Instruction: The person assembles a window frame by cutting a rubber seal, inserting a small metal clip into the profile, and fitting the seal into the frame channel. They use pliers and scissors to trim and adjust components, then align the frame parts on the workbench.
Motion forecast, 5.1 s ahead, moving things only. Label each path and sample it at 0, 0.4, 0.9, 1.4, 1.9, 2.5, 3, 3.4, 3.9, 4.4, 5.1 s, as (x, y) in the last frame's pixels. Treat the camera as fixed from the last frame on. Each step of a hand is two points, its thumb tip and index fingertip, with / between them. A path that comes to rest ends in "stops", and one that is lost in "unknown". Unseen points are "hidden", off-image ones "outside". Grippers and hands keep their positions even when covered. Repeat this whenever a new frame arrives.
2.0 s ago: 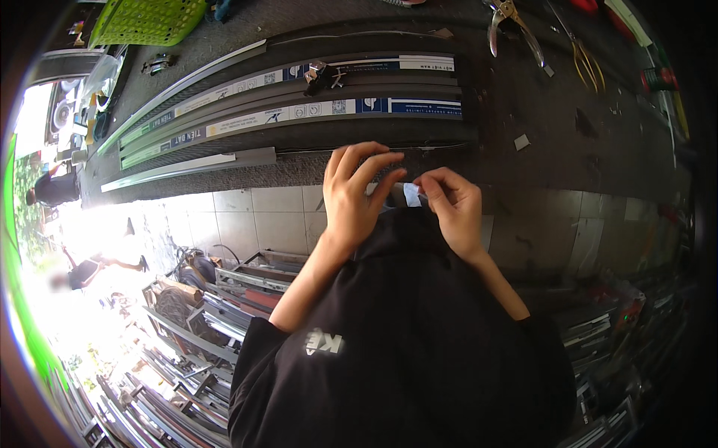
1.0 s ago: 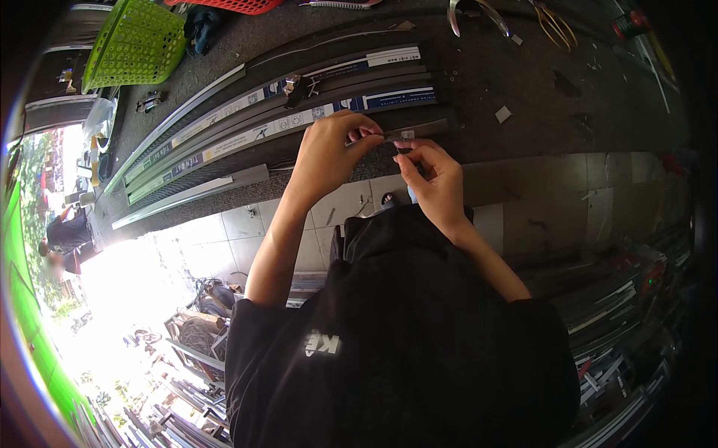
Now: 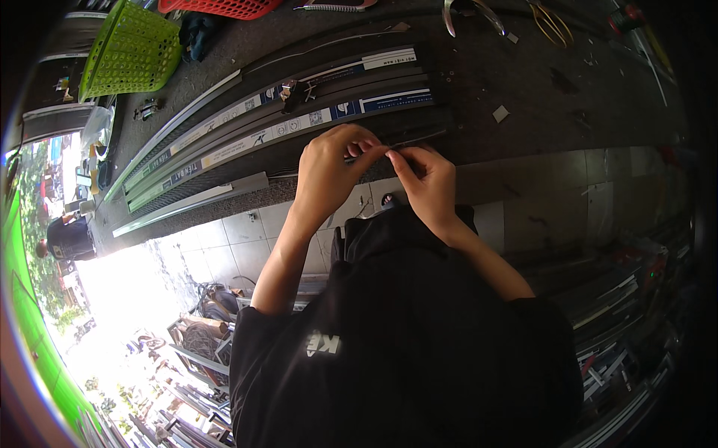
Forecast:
small square metal clip: (289, 85) (289, 85) (289, 85) (289, 85) (294, 85) (324, 85) (329, 100) (333, 89) (340, 112) (355, 118) (354, 118)
thin dark cord: (389, 149) (393, 152) (438, 134) (392, 150) (380, 131) (368, 111) (373, 118) (372, 103) (369, 113) (385, 127) (391, 134)
small piece of tape: (385, 148) (376, 129) hidden hidden hidden hidden hidden hidden hidden hidden hidden
left hand: (379, 148)/(374, 141) (367, 128)/(360, 127) (217, 147)/(217, 152) (354, 120)/(341, 114) (298, 86)/(293, 93) (304, 98)/(321, 65) (318, 109)/(337, 84) (335, 92)/(312, 53) (366, 101)/(342, 63) (346, 121)/(350, 113) (368, 116)/(370, 118)
right hand: (391, 156)/(394, 156) (400, 160)/(401, 160) (508, 72)/(496, 36) (378, 124)/(369, 122) (374, 97)/(377, 100) (335, 95)/(342, 96) (339, 107)/(345, 106) (342, 102)/(350, 94) (352, 85)/(350, 84) (359, 86)/(372, 105) (363, 96)/(363, 96)

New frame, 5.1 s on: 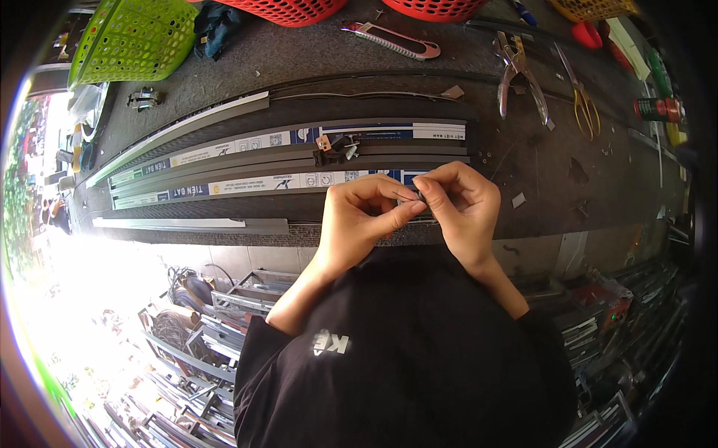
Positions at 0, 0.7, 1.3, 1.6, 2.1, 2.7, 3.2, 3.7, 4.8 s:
small square metal clip: (404, 207) (403, 207) (404, 208) (403, 209) (404, 211) (402, 217) (404, 221) hidden hidden
thin dark cord: (415, 196) (401, 181) (401, 182) (400, 181) (389, 189) (396, 193) (415, 189) (402, 225) (391, 196)
left hand: (414, 202)/(413, 199) (393, 183)/(389, 177) (365, 171)/(373, 154) (389, 182)/(387, 166) (361, 175)/(363, 176) (402, 202)/(402, 177) (408, 203)/(408, 204) (413, 207)/(424, 200) (362, 208)/(398, 197)
right hand: (417, 184)/(416, 182) (410, 182)/(401, 181) (406, 182)/(398, 184) (406, 183)/(398, 185) (409, 191)/(407, 199) (402, 197)/(395, 193) (423, 183)/(415, 176) (416, 173)/(413, 190) (391, 196)/(403, 200)

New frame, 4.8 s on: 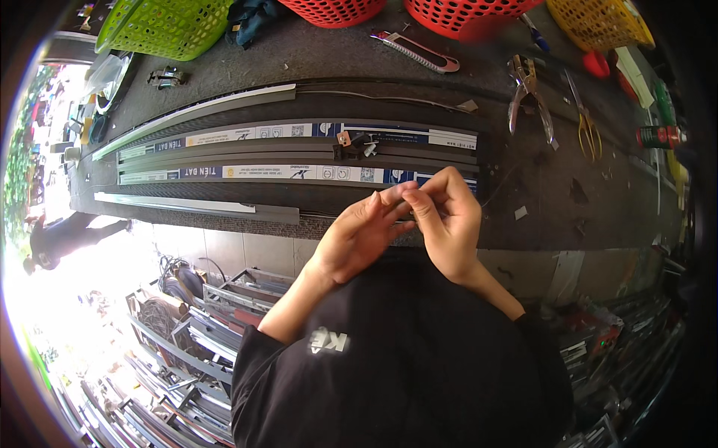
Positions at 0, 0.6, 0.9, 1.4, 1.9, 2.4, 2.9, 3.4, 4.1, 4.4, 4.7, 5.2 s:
small square metal clip: hidden hidden hidden hidden hidden hidden hidden (417, 216) (393, 231) (416, 216) stops
left hand: (379, 200)/(412, 195) (424, 209)/(417, 190) (423, 211)/(406, 194) (408, 199)/(392, 190) (403, 201)/(392, 189) (404, 200)/(388, 193) (378, 185)/(379, 168) (403, 189)/(404, 178) (387, 203)/(407, 198) (383, 186)/(403, 188) (396, 199)/(414, 187) (397, 189)/(403, 186)
right hand: (406, 192)/(416, 198) (421, 178)/(414, 175) (421, 172)/(404, 168) (401, 189)/(400, 180) (401, 195)/(397, 193) (409, 186)/(403, 192) (410, 197)/(409, 206) (414, 185)/(415, 168) (412, 193)/(409, 201) (409, 187)/(412, 190) (417, 187)/(419, 184) (408, 195)/(410, 187)

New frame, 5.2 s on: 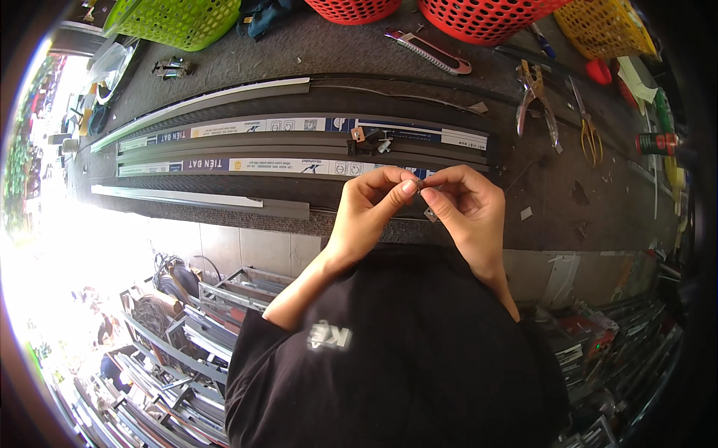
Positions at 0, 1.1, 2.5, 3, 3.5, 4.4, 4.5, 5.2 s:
small square metal clip: (431, 214) (434, 216) (434, 216) (434, 216) (434, 216) (417, 217) (413, 218) (305, 198)
thin dark cord: (420, 186) (496, 214) (496, 214) (496, 214) (496, 214) (492, 198) (490, 200) (465, 214)
left hand: (413, 185)/(417, 183) (359, 154)/(366, 129) unknown
right hand: (424, 191)/(426, 184) (487, 213)/(485, 163) unknown

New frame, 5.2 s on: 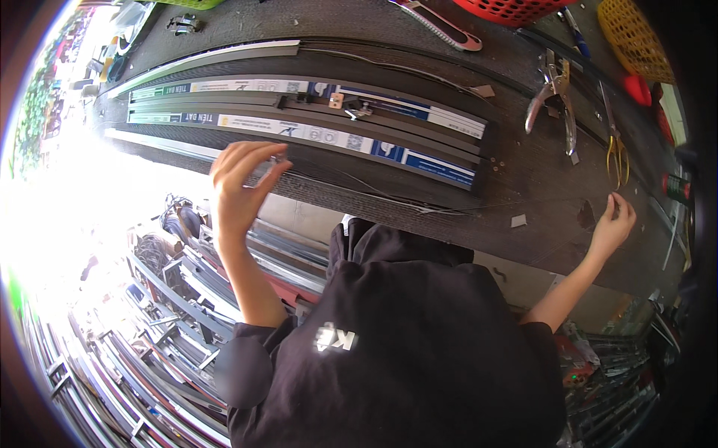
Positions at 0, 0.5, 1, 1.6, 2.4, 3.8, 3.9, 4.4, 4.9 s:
small square metal clip: (277, 160) (304, 187) (348, 193) (454, 145) (503, 224) (381, 187) (376, 186) (362, 194) (365, 203)
thin dark cord: (449, 205) (409, 206) (334, 174) (398, 135) (419, 197) (380, 212) (374, 210) (362, 198) (364, 207)
gray aluminum profile with white strip: (185, 149) (185, 149) (185, 149) (197, 143) (223, 156) (224, 156) (223, 156) (223, 166) (228, 170)
left hand: (286, 164)/(280, 143) (309, 194)/(299, 145) (305, 205)/(307, 161) (278, 168)/(279, 151) (345, 200)/(345, 176) (338, 190)/(347, 170) (338, 191)/(346, 172) (335, 198)/(338, 185) (338, 204)/(338, 197)
right hand: (614, 195)/(618, 192) (317, 203)/(299, 180) (351, 193)/(348, 184) (439, 147)/(440, 147) (495, 224)/(480, 212) (383, 191)/(390, 190) (377, 187)/(384, 185) (365, 204)/(371, 200) (369, 213)/(365, 203)

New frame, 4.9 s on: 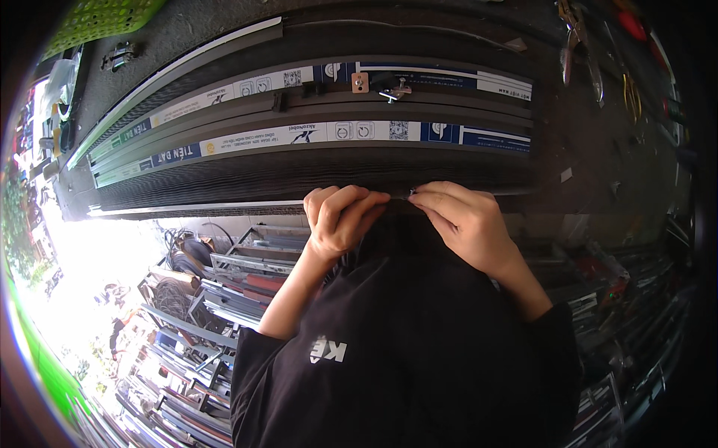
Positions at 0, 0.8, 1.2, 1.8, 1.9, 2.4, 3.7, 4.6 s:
thin dark cord: (420, 204) (429, 220) (437, 212) (456, 194) stops
gray aluminum profile with white strip: (233, 206) (235, 206) (234, 207) (230, 190) (230, 190) hidden (232, 181) (224, 190)
left hand: (376, 202)/(379, 196) (384, 203)/(388, 197) (382, 204)/(370, 219) (333, 180)/(331, 161) (220, 154)/(206, 140) unknown
right hand: (423, 206)/(418, 198) (424, 196)/(416, 187) (388, 190)/(390, 187) (433, 221)/(419, 237) (431, 210)/(413, 224) (528, 180)/(534, 179) (393, 180)/(366, 199) (404, 171)/(375, 196)

